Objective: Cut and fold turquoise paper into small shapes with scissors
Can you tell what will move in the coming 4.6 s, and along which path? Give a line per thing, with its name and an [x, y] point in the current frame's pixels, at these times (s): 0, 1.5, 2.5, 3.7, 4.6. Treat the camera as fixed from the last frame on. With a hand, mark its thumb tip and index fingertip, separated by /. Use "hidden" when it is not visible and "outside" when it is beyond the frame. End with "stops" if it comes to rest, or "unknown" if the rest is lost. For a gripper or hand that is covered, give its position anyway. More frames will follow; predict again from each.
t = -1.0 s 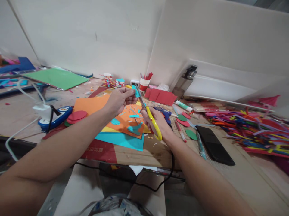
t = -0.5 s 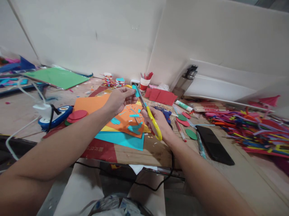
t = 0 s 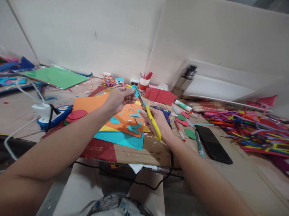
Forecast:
yellow and red handled scissors: [147, 111] hidden hidden [153, 106] hidden
small turquoise paper piece: [135, 91] [136, 88] [135, 89] [135, 91] [139, 97]
left hand: [135, 90]/[133, 92] [139, 89]/[133, 94] [137, 89]/[132, 93] [139, 93]/[134, 96] [142, 94]/[137, 99]

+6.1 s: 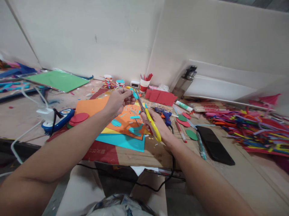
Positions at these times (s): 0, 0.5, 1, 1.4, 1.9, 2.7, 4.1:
yellow and red handled scissors: [146, 113] [147, 112] [153, 110] [152, 110] [151, 110] [153, 109] [167, 105]
small turquoise paper piece: [134, 94] [136, 96] hidden hidden hidden [135, 117] [147, 106]
left hand: [134, 91]/[131, 94] [138, 94]/[133, 97] [136, 127]/[135, 127] [135, 129]/[136, 130] [135, 124]/[139, 124] [133, 119]/[132, 119] [144, 101]/[143, 104]
right hand: [139, 115]/[143, 118] [141, 112]/[143, 116] [147, 106]/[146, 112] [147, 107]/[145, 111] [145, 108]/[144, 113] [146, 108]/[147, 112] [155, 105]/[162, 102]

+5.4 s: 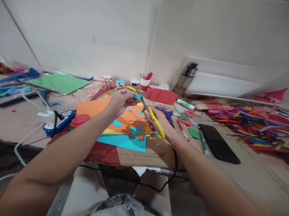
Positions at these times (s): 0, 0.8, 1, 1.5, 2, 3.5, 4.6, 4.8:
yellow and red handled scissors: [149, 110] [148, 111] [155, 107] [157, 105] [150, 108] stops
small turquoise paper piece: [137, 97] [136, 98] [143, 97] [148, 106] [139, 97] [137, 94] [137, 96] [139, 97]
left hand: [136, 94]/[132, 96] [136, 95]/[130, 95] [141, 97]/[137, 98] [149, 112]/[146, 112] [142, 99]/[136, 99] [138, 96]/[132, 97] stops
right hand: [142, 112]/[144, 116] [141, 114]/[146, 118] [148, 104]/[149, 105] [148, 107]/[151, 102] [144, 110]/[144, 112] [143, 111]/[147, 116] stops

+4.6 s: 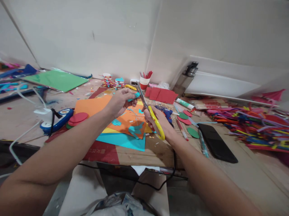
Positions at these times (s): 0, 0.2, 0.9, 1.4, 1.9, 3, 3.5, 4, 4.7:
yellow and red handled scissors: [149, 109] [149, 109] [150, 109] [149, 109] [148, 109] [149, 109] [155, 108] [163, 102] [158, 103]
small turquoise paper piece: [137, 95] [138, 95] [138, 95] [138, 95] [136, 94] [134, 95] [136, 93] [145, 104] [143, 104]
left hand: [138, 97]/[133, 96] [139, 97]/[134, 97] [140, 96]/[132, 97] [139, 95]/[131, 96] [138, 94]/[132, 95] [136, 93]/[132, 95] [135, 94]/[134, 95] [146, 105]/[144, 108] [146, 105]/[141, 107]
right hand: [141, 111]/[147, 116] [142, 110]/[147, 115] [141, 111]/[149, 116] [141, 111]/[148, 117] [140, 112]/[146, 117] [142, 109]/[145, 116] [151, 103]/[147, 109] [149, 105]/[156, 101] [147, 105]/[151, 103]

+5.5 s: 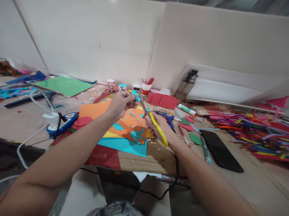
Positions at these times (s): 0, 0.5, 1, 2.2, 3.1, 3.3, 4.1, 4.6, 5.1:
yellow and red handled scissors: [149, 116] [149, 116] [149, 116] [149, 117] [149, 117] [153, 115] [161, 107] [151, 115] [149, 116]
small turquoise paper piece: [136, 95] [136, 96] [136, 96] [136, 97] [136, 97] [138, 98] [148, 110] [134, 96] [133, 96]
left hand: [138, 95]/[132, 98] [138, 96]/[133, 99] [138, 96]/[133, 99] [138, 98]/[134, 99] [138, 98]/[134, 99] [141, 98]/[136, 102] [148, 108]/[143, 110] [136, 95]/[132, 97] [135, 95]/[132, 98]
right hand: [143, 117]/[147, 123] [143, 118]/[146, 123] [142, 118]/[149, 124] [141, 118]/[146, 125] [140, 119]/[146, 125] [146, 113]/[147, 119] [151, 109]/[155, 105] [143, 116]/[144, 118] [142, 120]/[146, 124]

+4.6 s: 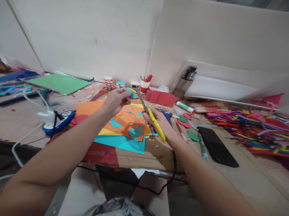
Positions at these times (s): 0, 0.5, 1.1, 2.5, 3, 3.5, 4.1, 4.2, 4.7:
small turquoise paper piece: [132, 94] [131, 93] [130, 93] [124, 113] [130, 100] [135, 99] [131, 94] stops
left hand: [134, 92]/[130, 94] [133, 93]/[129, 95] [132, 93]/[129, 95] [121, 114]/[122, 112] [130, 102]/[126, 102] [139, 103]/[133, 102] [134, 94]/[128, 93] [133, 92]/[128, 95] [132, 92]/[127, 95]
right hand: [141, 113]/[142, 115] [140, 117]/[144, 121] [139, 117]/[142, 121] [143, 112]/[145, 115] [144, 110]/[146, 112] [142, 112]/[144, 111] [141, 114]/[144, 117] [140, 115]/[144, 119] [138, 119]/[146, 121]

